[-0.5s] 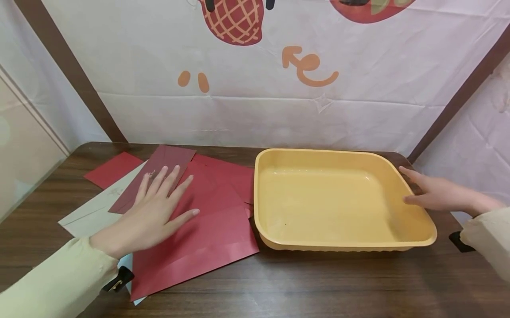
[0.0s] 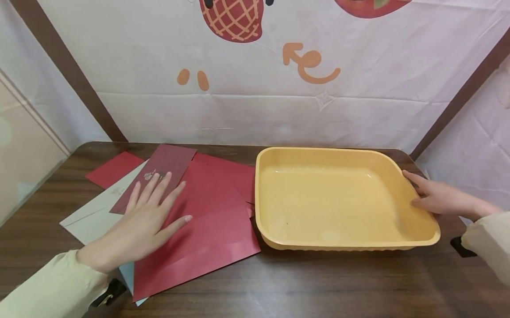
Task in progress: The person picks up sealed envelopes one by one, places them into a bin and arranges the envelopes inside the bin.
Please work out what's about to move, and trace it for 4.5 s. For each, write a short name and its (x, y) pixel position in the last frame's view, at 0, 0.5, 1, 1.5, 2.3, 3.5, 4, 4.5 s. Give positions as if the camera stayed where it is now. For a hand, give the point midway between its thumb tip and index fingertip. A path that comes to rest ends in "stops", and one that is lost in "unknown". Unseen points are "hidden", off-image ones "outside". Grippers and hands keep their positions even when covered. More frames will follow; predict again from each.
red envelope: (191, 241) (191, 241) (191, 241) (195, 244) (197, 235) (198, 238) (205, 248) (208, 250)

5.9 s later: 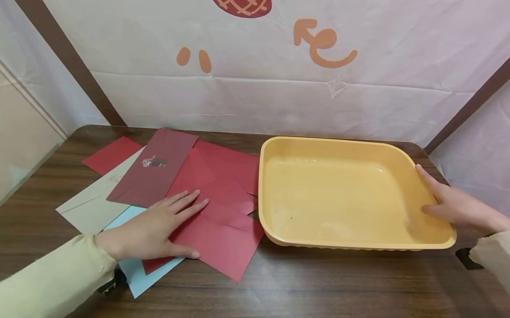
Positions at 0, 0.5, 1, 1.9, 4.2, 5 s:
red envelope: (211, 230) (202, 215) (202, 217) (202, 218) (214, 168) (285, 178)
left hand: (195, 226) (190, 217) (166, 213) (164, 216) (154, 153) (223, 155)

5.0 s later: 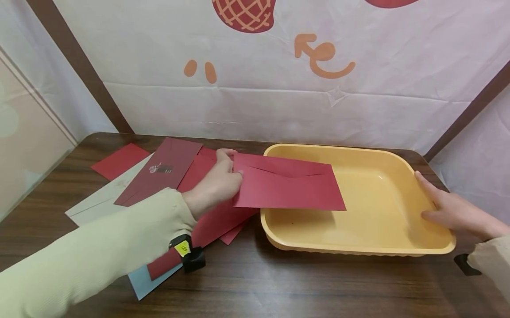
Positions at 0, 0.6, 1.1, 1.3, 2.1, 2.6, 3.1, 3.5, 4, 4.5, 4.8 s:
red envelope: (286, 182) (312, 185) (325, 198) (325, 203) stops
left hand: (228, 160) (262, 160) (277, 175) (278, 190) (281, 191) (287, 173) (243, 176) (203, 206) (186, 234) (189, 235) (194, 232)

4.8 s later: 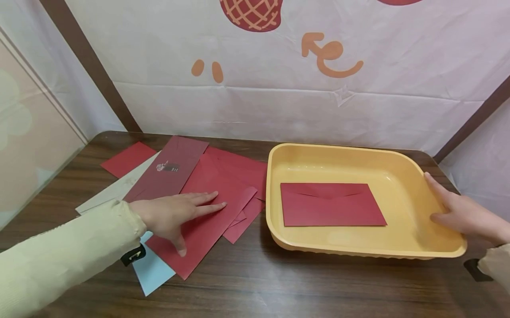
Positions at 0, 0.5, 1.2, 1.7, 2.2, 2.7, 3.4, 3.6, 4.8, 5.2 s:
red envelope: (203, 220) (211, 222) (209, 224) (219, 229) (215, 217) (211, 212) (211, 211) (211, 210) (213, 207) (203, 187)
left hand: (199, 230) (214, 228) (208, 214) (213, 217) (204, 217) (197, 211) (181, 206) (182, 204) (169, 186) (160, 163)

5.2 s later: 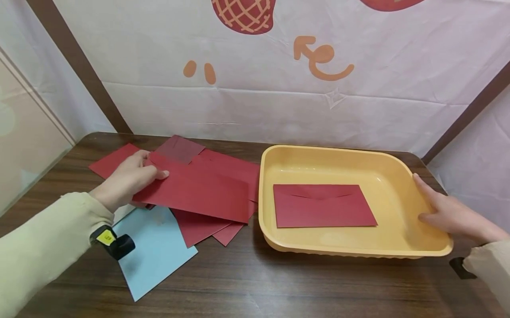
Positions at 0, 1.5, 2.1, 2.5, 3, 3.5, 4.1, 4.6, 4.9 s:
red envelope: (195, 190) (271, 166) (313, 182) (326, 189) (323, 196) (323, 202) stops
left hand: (151, 165) (220, 144) (269, 159) (284, 163) (277, 181) (277, 195) (276, 183) (258, 181) (226, 189)

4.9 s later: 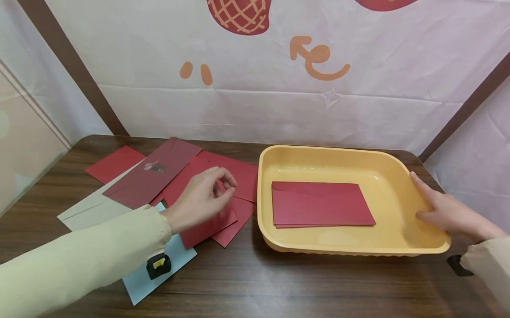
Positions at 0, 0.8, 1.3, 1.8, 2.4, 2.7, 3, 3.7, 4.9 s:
red envelope: (198, 200) (196, 202) (204, 205) (203, 195) (207, 191) (207, 192) (206, 192) (207, 189) hidden
maroon envelope with gold emblem: (155, 170) (155, 170) (142, 177) (134, 184) (134, 183) (127, 183) (125, 184) (127, 176) (127, 174)
left hand: (224, 190) (194, 219) (209, 214) (218, 205) (194, 194) (176, 193) (173, 188) (168, 182) unknown

